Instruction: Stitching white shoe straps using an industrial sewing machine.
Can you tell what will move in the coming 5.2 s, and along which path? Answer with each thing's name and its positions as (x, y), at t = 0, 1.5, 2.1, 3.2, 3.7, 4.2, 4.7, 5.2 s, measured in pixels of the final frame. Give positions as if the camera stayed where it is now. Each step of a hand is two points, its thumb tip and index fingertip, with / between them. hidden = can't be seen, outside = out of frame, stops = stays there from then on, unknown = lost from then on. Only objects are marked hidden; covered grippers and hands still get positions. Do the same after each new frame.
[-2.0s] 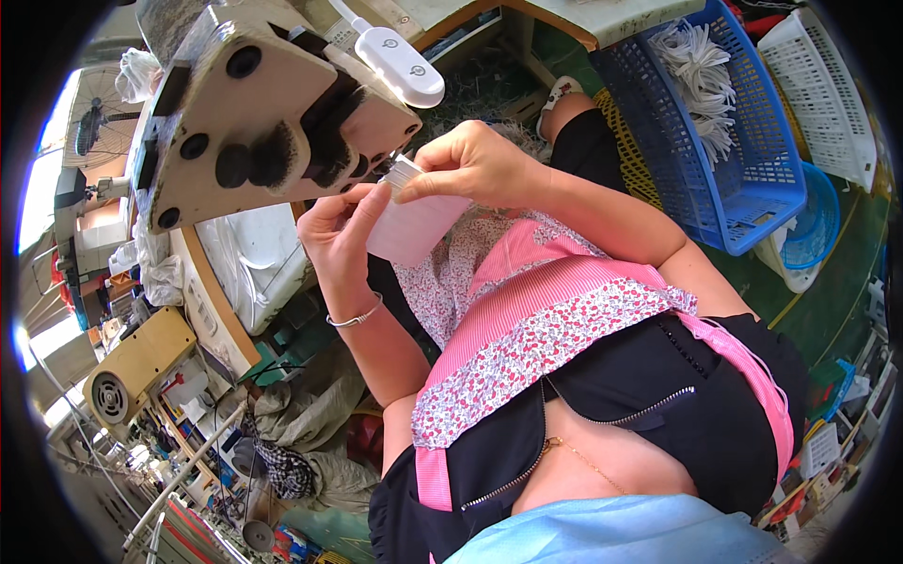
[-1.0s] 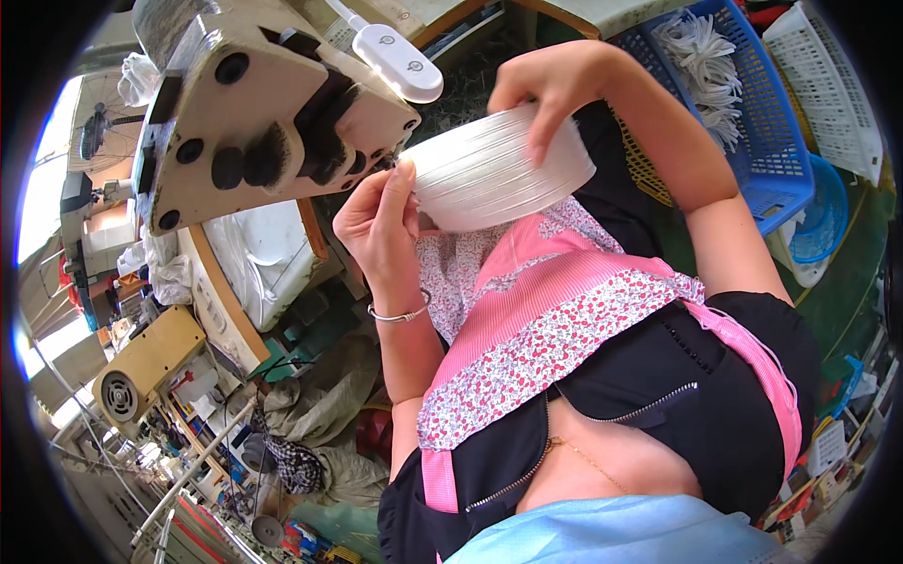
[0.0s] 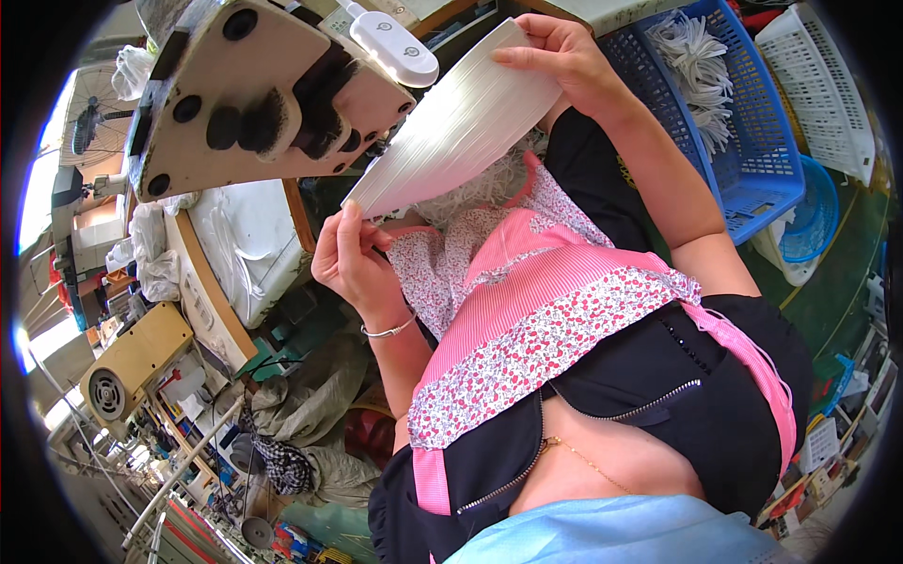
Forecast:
white ribbed strap sheet: (454, 130) (435, 200) (452, 161) (430, 168) (422, 173) (407, 190) (403, 191) (394, 203)
left hand: (347, 207)/(358, 207) (369, 199)/(367, 179) (398, 161)/(402, 154) (377, 168)/(380, 171) (381, 169)/(383, 173) (374, 177)/(377, 179) (368, 174)/(369, 172) (351, 184)/(356, 191)
right hand: (503, 59)/(491, 43) (415, 179)/(427, 159) (456, 138)/(445, 127) (425, 155)/(431, 145) (420, 157)/(418, 154) (408, 171)/(410, 169) (411, 158)/(414, 163) (396, 171)/(398, 174)

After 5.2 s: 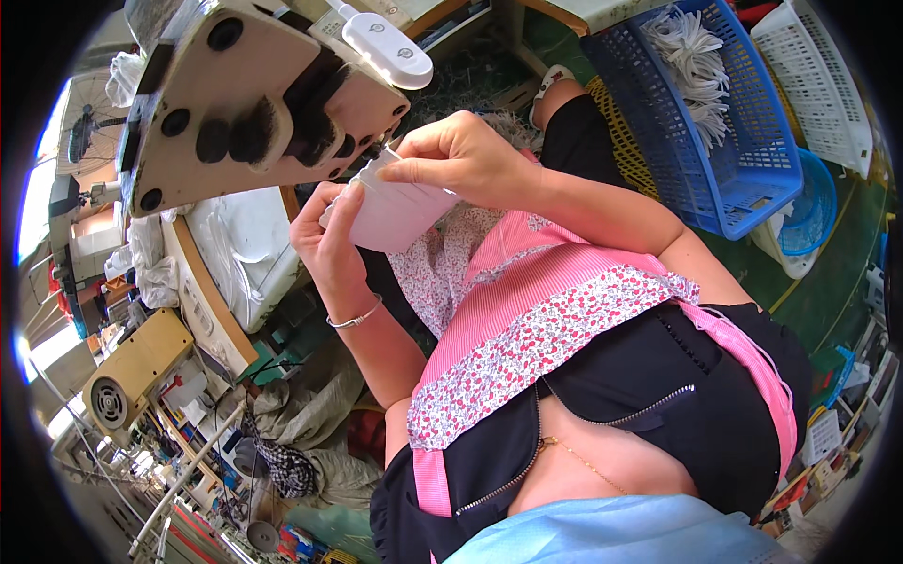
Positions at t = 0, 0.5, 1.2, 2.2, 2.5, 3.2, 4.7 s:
white ribbed strap sheet: (392, 206) (436, 193) (475, 149) (486, 116) (471, 121) (433, 152) (488, 152)
left hand: (349, 188)/(353, 194) (388, 163)/(388, 163) (401, 152)/(409, 156) (384, 160)/(394, 162) (359, 189)/(375, 190) (328, 240)/(342, 238) (401, 193)/(400, 183)
right hand: (393, 174)/(395, 176) (409, 162)/(427, 156) (472, 141)/(481, 112) (543, 57)/(550, 37) (499, 49)/(506, 26) (454, 79)/(437, 46) (563, 75)/(570, 57)

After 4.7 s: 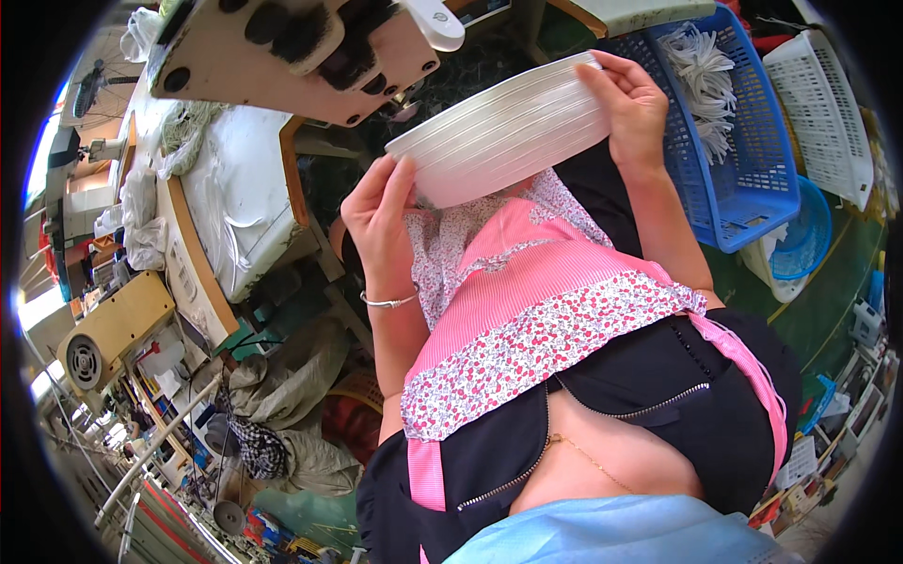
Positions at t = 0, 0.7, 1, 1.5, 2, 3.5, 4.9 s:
white ribbed strap sheet: (501, 134) (515, 112) (514, 117) (489, 114) (470, 119) (496, 138) (496, 107)
bunch of narrow white straps: hidden hidden hidden hidden hidden (377, 179) (347, 146)
left hand: (409, 164)/(408, 155) (415, 118)/(415, 121) (406, 120)/(406, 124) (364, 147)/(374, 151) (334, 129)/(350, 118) (413, 181)/(422, 176) (356, 132)/(382, 135)
right hand: (582, 70)/(591, 55) (606, 59)/(610, 48) (600, 74)/(591, 62) (563, 64)/(565, 48) (540, 73)/(541, 55) (587, 82)/(565, 76) (579, 69)/(571, 50)

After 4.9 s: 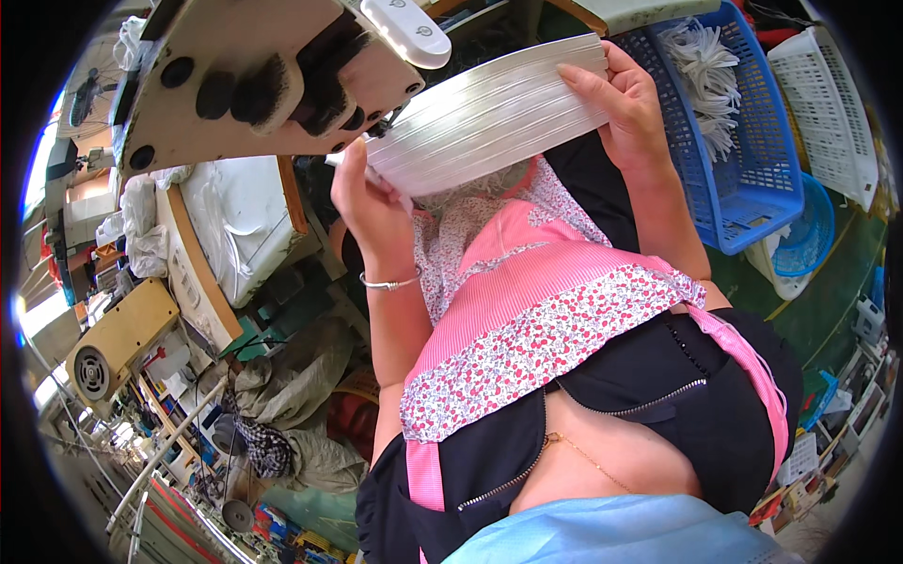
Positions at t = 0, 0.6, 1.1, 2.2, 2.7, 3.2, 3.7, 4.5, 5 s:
white ribbed strap sheet: (487, 117) (442, 136) (362, 183) (507, 112) (506, 112) (508, 109) (493, 108) (427, 136) (356, 182)
bunch of narrow white straps: (339, 161) (293, 193) (263, 240) (369, 170) (367, 173) (354, 177) (337, 168) (284, 203) (263, 239)
left hand: (347, 147)/(373, 148) (308, 160)/(321, 168) (271, 208)/(280, 211) (413, 136)/(421, 143) (410, 137)/(413, 148) (394, 136)/(399, 145) (357, 147)/(369, 149) (295, 169)/(311, 172) (271, 210)/(285, 209)
right hand: (573, 75)/(565, 53) (507, 108)/(503, 85) (393, 157)/(388, 148) (603, 75)/(589, 73) (601, 71)/(588, 68) (601, 67)/(592, 62) (583, 64)/(573, 61) (498, 94)/(487, 79) (396, 152)/(391, 152)

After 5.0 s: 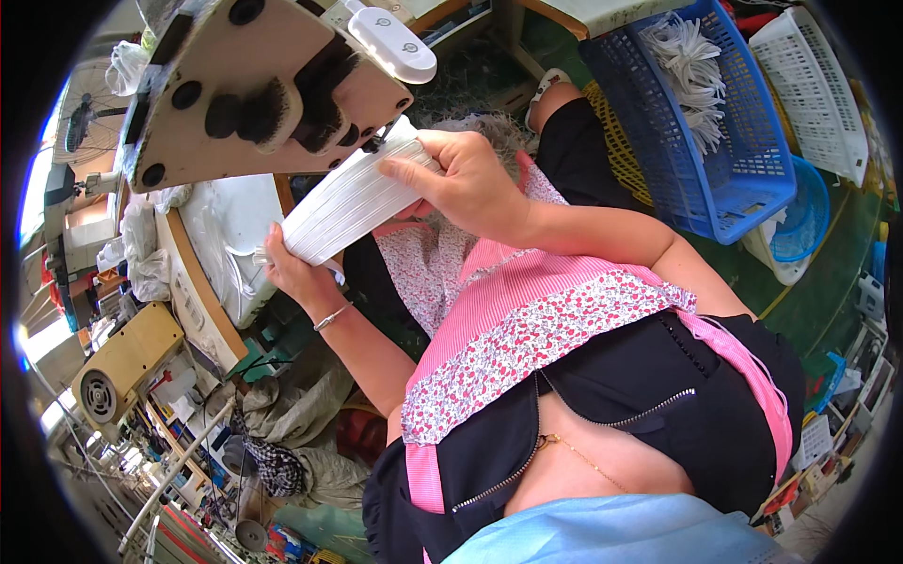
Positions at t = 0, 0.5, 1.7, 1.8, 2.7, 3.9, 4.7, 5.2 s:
white ribbed strap sheet: (353, 197) (341, 203) (494, 112) (494, 111) (482, 115) (428, 139) (324, 222) (464, 186)
bunch of narrow white straps: (264, 258) (292, 251) (360, 185) (359, 187) (332, 212) (277, 220) (278, 284) (338, 242)
left hand: (270, 228)/(284, 227) (287, 230)/(304, 215) (410, 147)/(409, 159) (408, 149)/(406, 158) (364, 164)/(372, 171) (297, 185)/(313, 189) (254, 265)/(266, 252) (348, 219)/(366, 226)
right hand: (390, 166)/(385, 166) (370, 183)/(365, 188) (590, 72)/(573, 68) (591, 72)/(573, 69) (574, 81)/(558, 65) (503, 106)/(487, 93) (360, 199)/(349, 204) (447, 204)/(424, 182)

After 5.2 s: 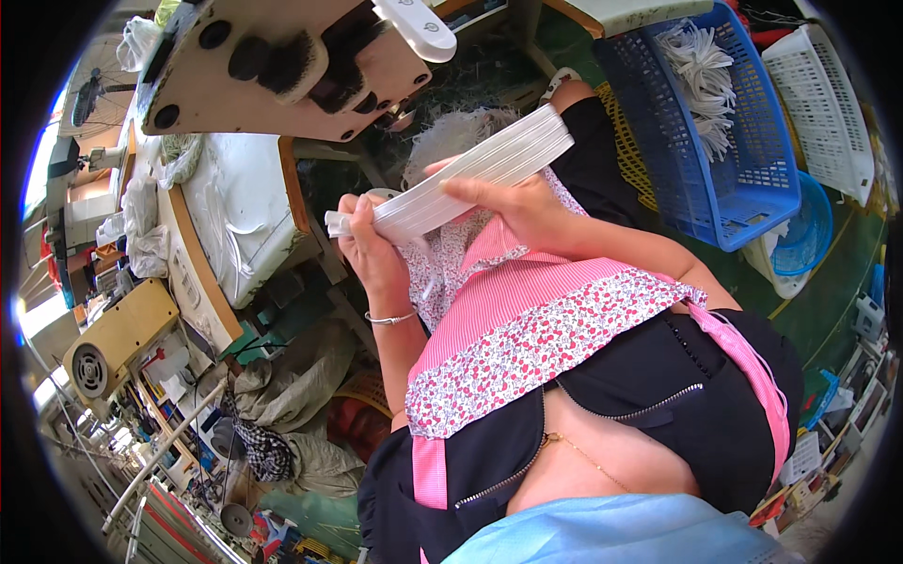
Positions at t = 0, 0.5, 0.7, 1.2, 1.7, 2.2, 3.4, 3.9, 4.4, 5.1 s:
white ribbed strap sheet: (474, 173) (508, 101) (504, 100) (508, 92) (486, 101) (471, 108) (330, 197) (470, 157) (505, 86) (510, 86)
bunch of narrow white straps: (343, 223) (379, 170) (372, 170) (356, 181) (326, 187) (318, 175) (273, 263) (338, 219) (369, 168) (356, 175)
left hand: (355, 200)/(372, 209) (423, 135)/(431, 142) (420, 128)/(425, 143) (404, 135)/(404, 144) (357, 154)/(370, 162) (350, 141)/(352, 148) (253, 232)/(262, 229) (322, 200)/(352, 197) (420, 132)/(424, 144) (404, 134)/(410, 145)
right hand: (456, 190)/(434, 168) (539, 87)/(519, 76) (528, 82)/(508, 74) (493, 99)/(485, 94) (449, 125)/(446, 117) (439, 131)/(434, 121) (352, 186)/(342, 196) (463, 174)/(447, 170) (516, 86)/(496, 86) (501, 97)/(484, 94)

